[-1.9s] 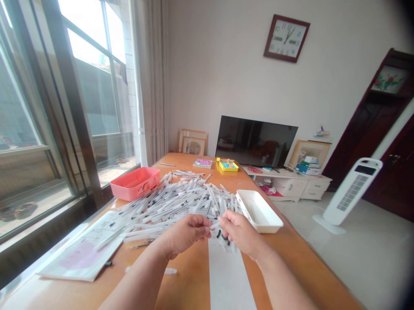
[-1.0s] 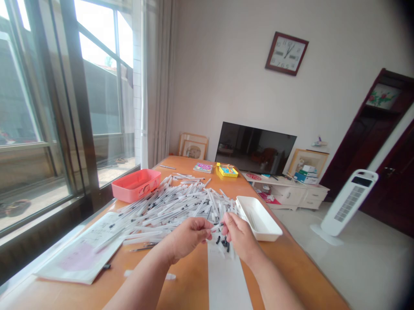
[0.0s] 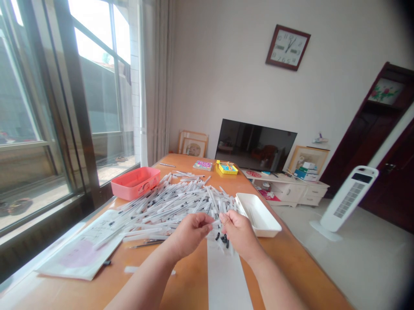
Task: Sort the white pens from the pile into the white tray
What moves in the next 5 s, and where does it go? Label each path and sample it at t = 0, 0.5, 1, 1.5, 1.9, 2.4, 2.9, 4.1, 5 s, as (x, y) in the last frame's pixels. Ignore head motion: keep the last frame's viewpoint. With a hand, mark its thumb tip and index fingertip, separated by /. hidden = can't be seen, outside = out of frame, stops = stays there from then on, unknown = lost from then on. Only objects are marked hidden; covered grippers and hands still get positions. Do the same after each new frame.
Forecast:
translucent white pen: (217, 221) (218, 221) (220, 221) (219, 222) (219, 221) (219, 217) (243, 212) (242, 211) (230, 213)
left hand: (215, 228)/(216, 228) (216, 225)/(212, 236) (216, 224)/(214, 236) (215, 227)/(211, 232) (214, 226)/(210, 232) (209, 218)/(207, 215) (203, 230)/(207, 231) (208, 239)/(216, 237) (216, 224)/(212, 221)
right hand: (222, 214)/(226, 228) (227, 211)/(228, 225) (227, 210)/(227, 224) (228, 209)/(226, 222) (225, 210)/(224, 224) (230, 208)/(229, 216) (252, 202)/(252, 214) (255, 201)/(255, 214) (255, 200)/(254, 212)

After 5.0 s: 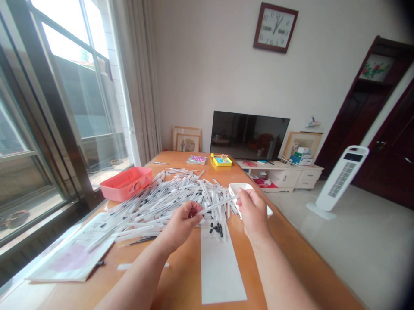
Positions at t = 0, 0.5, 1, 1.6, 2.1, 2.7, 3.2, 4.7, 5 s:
translucent white pen: (217, 204) (215, 202) (198, 205) (194, 207) (194, 207) (195, 209) (198, 210) hidden hidden
left hand: (204, 215)/(201, 213) (200, 210)/(198, 209) (179, 194)/(184, 191) (182, 195)/(186, 191) (184, 195)/(184, 194) (186, 196)/(183, 194) (182, 195)/(180, 194) (186, 198)/(184, 200) (185, 198)/(184, 200)
right hand: (241, 189)/(241, 200) (236, 191)/(236, 202) (214, 209)/(211, 210) (202, 216)/(198, 218) (200, 217)/(196, 212) (198, 217)/(194, 214) (212, 203)/(204, 208) (250, 206)/(247, 207) (249, 209)/(246, 211)

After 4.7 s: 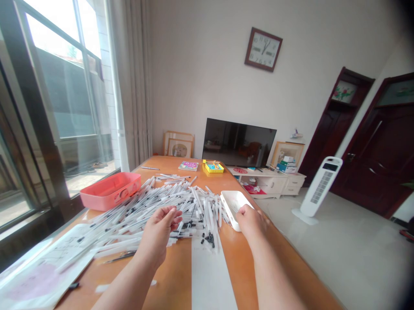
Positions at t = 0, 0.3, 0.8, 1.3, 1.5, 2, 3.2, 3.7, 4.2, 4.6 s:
left hand: (178, 208)/(176, 210) (177, 208)/(175, 210) (173, 206)/(171, 209) (163, 203)/(161, 206) (162, 205)/(159, 206) (160, 205)/(158, 205) (174, 223)/(179, 219) (155, 225)/(160, 219) (153, 232)/(159, 226) (155, 228)/(160, 226)
right hand: (242, 214)/(240, 216) (241, 218)/(238, 220) (237, 207)/(236, 210) (214, 227)/(212, 228) (202, 234)/(199, 235) (179, 242)/(179, 242) (229, 202)/(231, 205) stops

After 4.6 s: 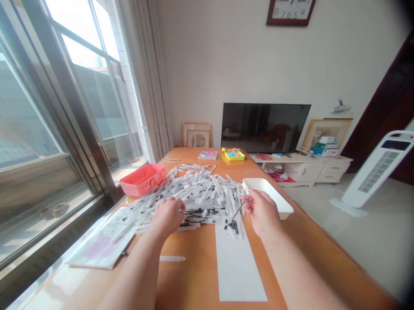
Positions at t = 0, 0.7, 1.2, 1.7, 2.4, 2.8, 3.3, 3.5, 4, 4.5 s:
translucent white pen barrel: hidden (185, 195) (195, 200) (203, 198) (221, 205) (213, 214) (206, 209) (206, 208) (206, 210) (215, 211)
thin black ink refill: (239, 209) (230, 202) (228, 196) (231, 194) hidden hidden hidden hidden hidden hidden
left hand: (180, 212)/(184, 210) (184, 192)/(178, 190) (188, 198)/(182, 199) (195, 200)/(189, 200) (214, 214)/(217, 212) (217, 214)/(219, 214) (210, 207)/(211, 205) (210, 207)/(211, 206) (211, 207)/(213, 207) (219, 210)/(218, 219)
right hand: (249, 190)/(250, 194) (244, 193)/(244, 195) (248, 191)/(249, 194) (251, 190)/(252, 192) (236, 193)/(233, 193) (224, 203)/(220, 195) (230, 222)/(230, 224) (229, 227)/(229, 227) (226, 214)/(224, 213) (228, 203)/(227, 200)

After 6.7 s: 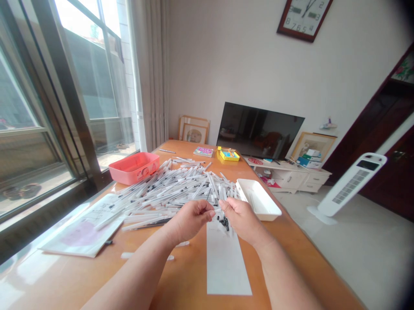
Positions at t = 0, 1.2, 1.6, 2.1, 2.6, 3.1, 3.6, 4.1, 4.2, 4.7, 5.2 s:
translucent white pen barrel: (214, 209) (214, 208) (217, 207) (217, 207) (218, 207) (208, 199) (193, 201) (192, 201) (193, 201) (194, 200) (190, 200)
left hand: (217, 213)/(214, 219) (214, 210)/(212, 214) (215, 209)/(217, 214) (215, 212)/(215, 214) (216, 210)/(215, 219) (211, 203)/(210, 207) (199, 189)/(197, 193) (194, 187)/(193, 191) (194, 187)/(192, 191) (195, 188)/(192, 192) (190, 187)/(187, 190)
right hand: (222, 203)/(230, 216) (223, 201)/(229, 214) (224, 200)/(233, 212) (225, 199)/(231, 212) (226, 198)/(233, 211) (227, 197)/(229, 209) (222, 219)/(221, 217) (218, 211)/(220, 212) (215, 210)/(217, 211) (214, 210)/(216, 211) (225, 211)/(222, 211)

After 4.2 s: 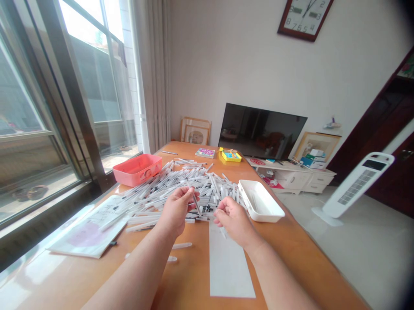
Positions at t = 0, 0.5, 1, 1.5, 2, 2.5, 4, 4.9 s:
right hand: (217, 211)/(220, 212) (217, 212)/(218, 213) (228, 212)/(225, 212) (226, 231)/(228, 230) (222, 230)/(222, 229) (216, 214)/(216, 213) (211, 201)/(211, 208) (213, 199)/(208, 208)

